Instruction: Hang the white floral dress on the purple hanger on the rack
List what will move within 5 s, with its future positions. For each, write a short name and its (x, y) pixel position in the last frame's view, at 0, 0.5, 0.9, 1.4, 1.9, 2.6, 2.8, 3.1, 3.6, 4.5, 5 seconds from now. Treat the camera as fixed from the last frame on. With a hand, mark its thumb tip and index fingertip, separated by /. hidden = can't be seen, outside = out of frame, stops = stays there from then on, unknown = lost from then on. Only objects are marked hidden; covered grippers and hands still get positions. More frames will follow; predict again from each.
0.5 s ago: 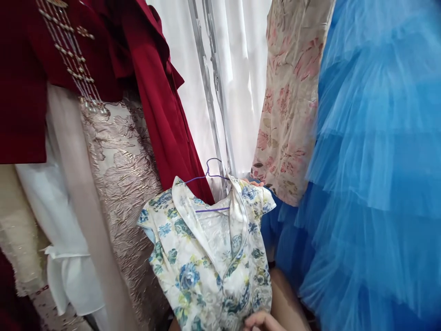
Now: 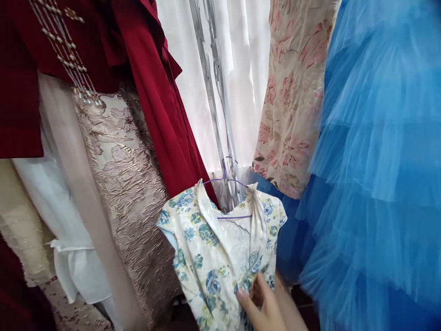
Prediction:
white floral dress: (222, 257) (225, 260) (234, 248) (231, 252) (230, 252) (231, 255) (230, 254) (234, 255) (233, 250) (228, 240) (235, 256)
right hand: (242, 293)/(246, 292) (248, 284)/(254, 297) (253, 286)/(258, 299) (246, 301)/(252, 310) (248, 304)/(245, 304) (246, 306)/(247, 306) (249, 301)/(251, 306) (241, 236)/(245, 240) (231, 199)/(233, 201) (235, 229)/(240, 238) (243, 253)/(242, 258)

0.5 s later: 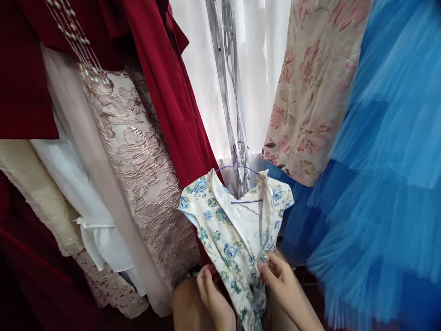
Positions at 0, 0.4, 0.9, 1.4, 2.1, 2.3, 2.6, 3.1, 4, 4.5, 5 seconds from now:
white floral dress: (236, 241) (245, 230) (241, 234) (240, 233) (242, 237) (241, 235) (245, 236) (244, 232) (239, 223) (244, 238) (258, 254)
right hand: (259, 262)/(264, 274) (264, 264)/(269, 276) (257, 278)/(262, 285) (259, 280)/(257, 280) (257, 282)/(258, 282) (261, 278)/(261, 282) (253, 219)/(257, 224) (243, 183)/(245, 185) (246, 213)/(250, 221) (253, 235)/(252, 240) (248, 240)/(240, 235)

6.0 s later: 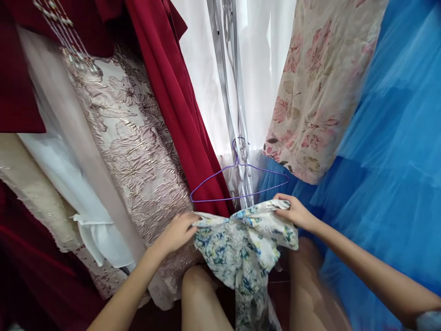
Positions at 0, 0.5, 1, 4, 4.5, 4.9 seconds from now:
white floral dress: (245, 248) (229, 231) (251, 226) (251, 232) (242, 236) (247, 234)
purple wire hanger: (238, 177) (238, 177) (238, 177) hidden hidden (251, 163)
left hand: (198, 225)/(201, 228) (200, 183)/(206, 184) (215, 180)/(218, 180) unknown
right hand: (277, 212)/(275, 208) (252, 202)/(255, 209) (297, 184)/(299, 170) (273, 259)/(270, 259) (269, 260)/(267, 267) (261, 253)/(259, 241)

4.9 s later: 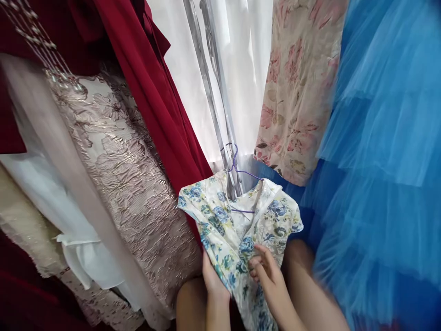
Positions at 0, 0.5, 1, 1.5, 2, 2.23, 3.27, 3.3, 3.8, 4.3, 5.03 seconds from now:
white floral dress: (240, 241) (242, 237) (243, 239) (244, 235) (246, 237) (249, 233) (274, 237) (271, 241) (271, 260) (258, 279) (240, 235)
right hand: (254, 260)/(252, 248) (250, 252)/(252, 260) (249, 262)/(255, 279) (245, 180)/(247, 193) (247, 192)/(248, 199) (246, 199)/(250, 206) (261, 278)/(246, 262) (260, 277)/(246, 264) (266, 310)/(257, 299) (283, 229)/(289, 229) (273, 201)/(266, 199)

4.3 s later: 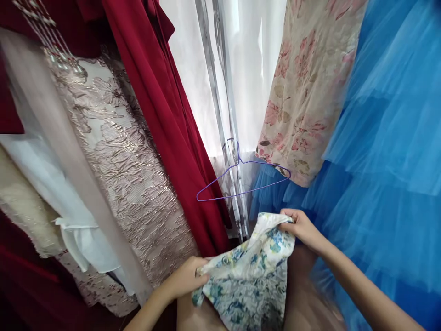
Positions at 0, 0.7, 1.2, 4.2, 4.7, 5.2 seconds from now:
white floral dress: (252, 274) (237, 230) (237, 234) (223, 239) (229, 247) (226, 245)
purple wire hanger: (241, 176) (241, 176) (241, 176) hidden hidden (229, 178)
left hand: (209, 276)/(207, 280) (191, 203)/(195, 205) (198, 195)/(201, 198) unknown
right hand: (280, 227)/(285, 228) (272, 200)/(265, 197) (271, 208)/(262, 204) (264, 302)/(249, 291) (256, 276)/(252, 263) (249, 261)/(256, 277)

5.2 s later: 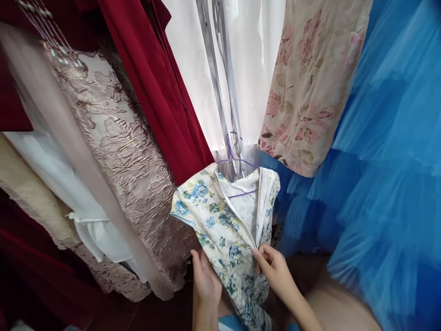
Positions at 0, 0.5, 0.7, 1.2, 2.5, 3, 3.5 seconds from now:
white floral dress: (231, 234) (241, 218) (242, 221) (239, 220) (251, 207) (266, 272) (262, 248)
left hand: (204, 244)/(209, 230) (253, 259)/(256, 264) (253, 259)/(255, 275) (254, 279)/(263, 274) unknown
right hand: (254, 249)/(260, 263) (252, 257)/(258, 272) (253, 255)/(258, 270) (237, 175)/(238, 185) (257, 240)/(260, 244) (255, 241)/(250, 230) (282, 206)/(276, 200)

